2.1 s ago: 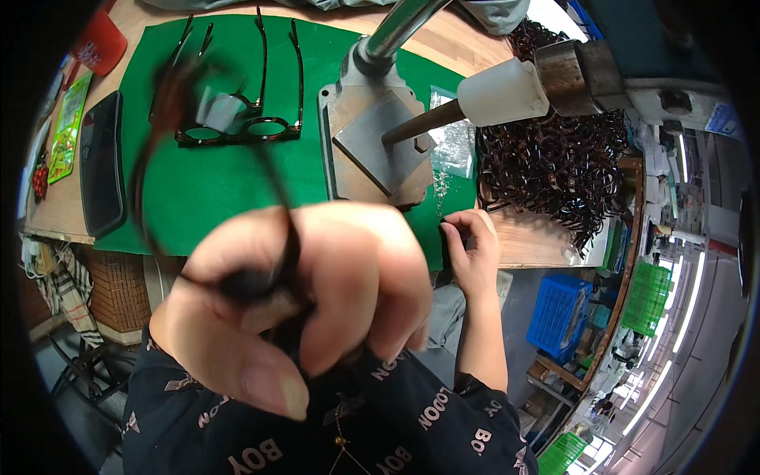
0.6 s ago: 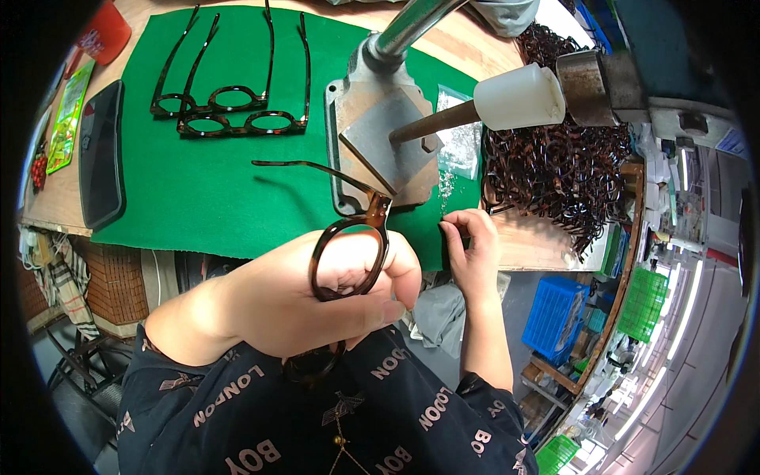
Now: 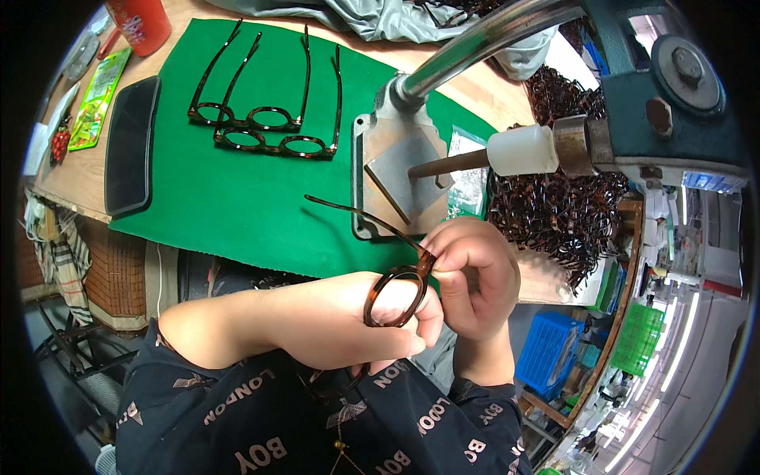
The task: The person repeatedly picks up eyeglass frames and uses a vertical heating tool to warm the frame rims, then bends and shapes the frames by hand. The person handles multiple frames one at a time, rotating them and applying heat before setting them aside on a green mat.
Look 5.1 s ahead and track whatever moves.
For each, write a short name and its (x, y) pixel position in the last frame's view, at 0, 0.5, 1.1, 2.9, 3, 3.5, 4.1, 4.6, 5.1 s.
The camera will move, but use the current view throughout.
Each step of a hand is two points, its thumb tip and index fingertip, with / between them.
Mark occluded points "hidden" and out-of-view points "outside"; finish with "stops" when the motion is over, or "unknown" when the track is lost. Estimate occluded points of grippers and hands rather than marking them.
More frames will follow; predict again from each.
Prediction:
tortoiseshell round eyeglass frame: (386, 311) (385, 307) (390, 309) (515, 203) (519, 209) (500, 195) (253, 125) stops
left hand: (418, 349)/(424, 345) (427, 340)/(424, 341) (428, 339)/(420, 343) (572, 209)/(549, 270) (578, 209)/(559, 271) (541, 242)/(488, 277) (410, 5)/outside outside outside

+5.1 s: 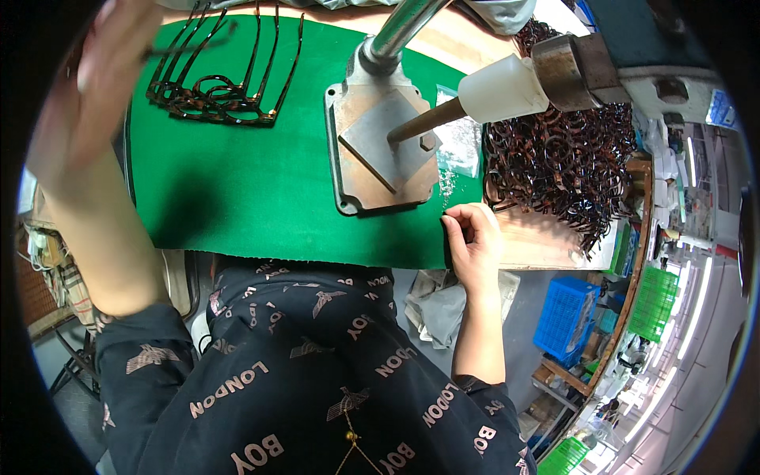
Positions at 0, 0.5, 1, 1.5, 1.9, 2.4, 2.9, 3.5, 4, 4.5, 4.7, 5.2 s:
tortoiseshell round eyeglass frame: hidden (188, 149) (366, 75) (412, 107) (415, 106) (423, 109) (422, 88) (421, 87) (465, 4) (481, 34) (385, 53) (301, 149)
right hand: (447, 218)/(453, 215) (451, 225)/(456, 222) (449, 222)/(452, 220) (410, 248)/(422, 237) (413, 240)/(425, 231) (424, 240)/(435, 221) (438, 227)/(462, 200) (450, 221)/(464, 192) unknown

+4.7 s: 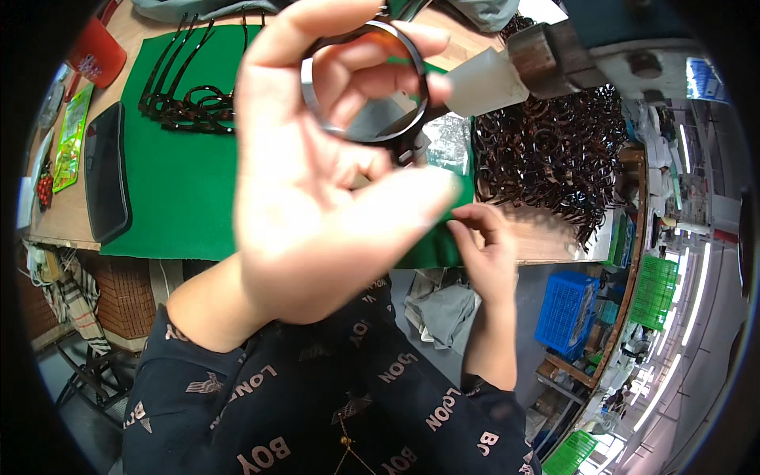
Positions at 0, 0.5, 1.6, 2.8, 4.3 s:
tortoiseshell round eyeglass frame: (362, 59) (285, 158) (341, 275) (365, 291) (463, 130)
left hand: (413, 164)/outside (359, 240)/(348, 157) (403, 296)/(397, 296) (414, 318)/(413, 319) (528, 132)/(496, 220)
right hand: (466, 221)/(472, 210) (443, 220)/(449, 216) (444, 221)/(448, 216) (408, 233)/(418, 212) unknown

